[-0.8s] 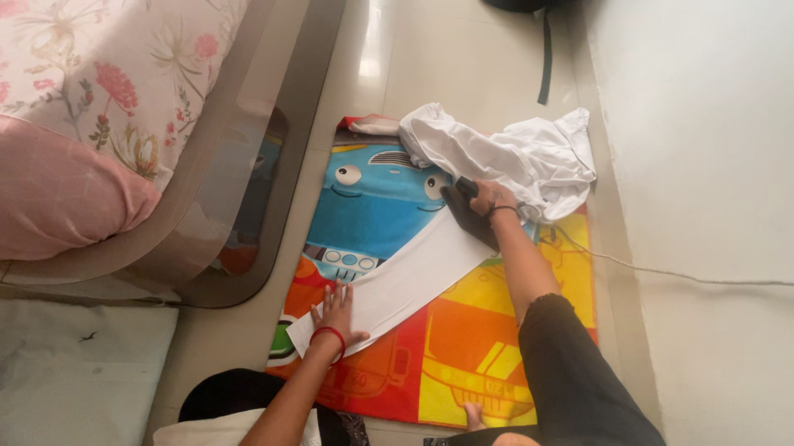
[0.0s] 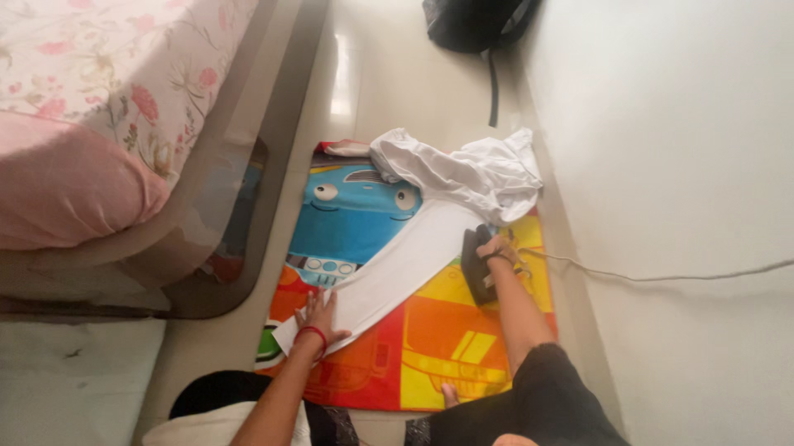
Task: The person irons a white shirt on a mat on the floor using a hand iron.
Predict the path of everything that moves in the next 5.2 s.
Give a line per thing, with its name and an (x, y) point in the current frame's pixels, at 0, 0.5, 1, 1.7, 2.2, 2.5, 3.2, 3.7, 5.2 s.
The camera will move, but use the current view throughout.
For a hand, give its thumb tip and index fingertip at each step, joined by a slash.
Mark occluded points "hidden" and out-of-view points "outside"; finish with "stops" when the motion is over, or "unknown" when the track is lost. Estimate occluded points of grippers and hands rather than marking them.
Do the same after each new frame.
black hand iron: (478, 264) (499, 262) (516, 254) (525, 259) stops
white long-sleeved shirt: (444, 198) (444, 198) (450, 197) (449, 208) (445, 201) (485, 148) (406, 179) (410, 187) (444, 176)
left hand: (348, 338)/(331, 289) (336, 348)/(334, 312) (328, 323)/(334, 309) (351, 348)/(344, 348) (321, 416)/(302, 410) (399, 329)/(391, 333) (350, 337)/(328, 319) (322, 344)/(313, 305) (343, 328)/(327, 306)
right hand: (483, 246)/(492, 239) (503, 247)/(506, 244) (510, 258)/(527, 250) (451, 257)/(446, 263) (479, 206)/(465, 199) (523, 118)/(519, 117) (359, 147)/(355, 137) (434, 283)/(435, 273) (398, 178)/(410, 165)

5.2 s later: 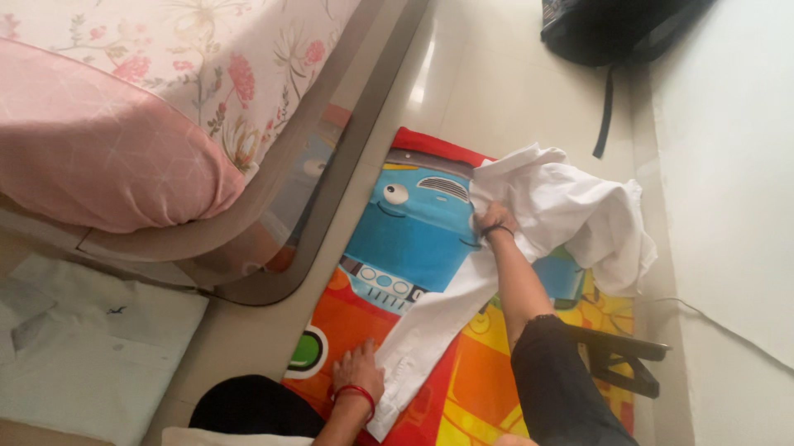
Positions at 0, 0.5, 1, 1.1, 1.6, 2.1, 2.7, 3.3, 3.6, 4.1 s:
black hand iron: (617, 357) (617, 357) (617, 357) (617, 357) (621, 374) (587, 372) (442, 314) (423, 351) (425, 366) (437, 317)
white long-sleeved shirt: (527, 223) (503, 198) (515, 213) (512, 216) (513, 233) (518, 229) (498, 213) (492, 232) (497, 233) (499, 216)
left hand: (381, 370)/(369, 339) (372, 366)/(365, 341) (369, 379)/(358, 339) (370, 382)/(360, 337) (379, 402)/(371, 394) (380, 400)/(372, 392) (373, 406)/(370, 387) (362, 406)/(363, 388) (365, 378)/(368, 372) (368, 387)/(368, 378)
right hand: (474, 211)/(490, 199) (444, 186)/(458, 167) (465, 348)/(460, 339) (507, 344)/(503, 338) (604, 370)/(639, 394) (595, 337)/(621, 349) (448, 279)/(452, 280) (435, 310)/(442, 309) (438, 326)/(442, 329) (447, 281)/(455, 287)

